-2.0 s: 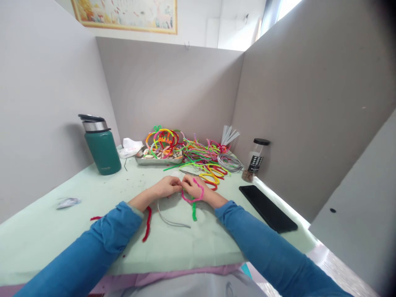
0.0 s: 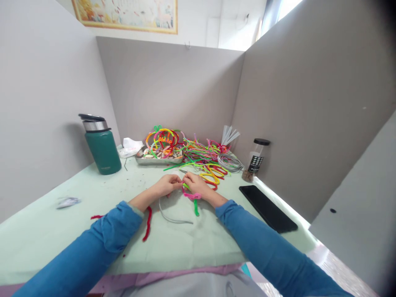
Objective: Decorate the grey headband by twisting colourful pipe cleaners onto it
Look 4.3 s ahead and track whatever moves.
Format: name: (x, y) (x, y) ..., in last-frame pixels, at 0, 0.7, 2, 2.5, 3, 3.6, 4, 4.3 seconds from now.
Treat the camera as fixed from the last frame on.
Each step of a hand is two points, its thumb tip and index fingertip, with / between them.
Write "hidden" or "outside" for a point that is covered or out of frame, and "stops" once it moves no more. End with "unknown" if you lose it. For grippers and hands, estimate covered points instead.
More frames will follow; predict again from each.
pink pipe cleaner: (196, 196) (193, 200) (193, 201) (187, 204) (185, 201) (186, 190) (189, 167) (191, 168)
left hand: (185, 184)/(181, 187) (185, 185)/(182, 188) (184, 181)/(182, 184) (182, 177)/(183, 178) (183, 177)/(183, 180) (184, 181)/(184, 184) (185, 185)/(186, 187) (185, 185)/(186, 188)
right hand: (185, 179)/(184, 182) (185, 179)/(183, 182) (181, 180)/(182, 183) (184, 174)/(179, 180) (184, 174)/(180, 180) (182, 176)/(178, 171) (181, 177)/(180, 184) (180, 179)/(179, 182)

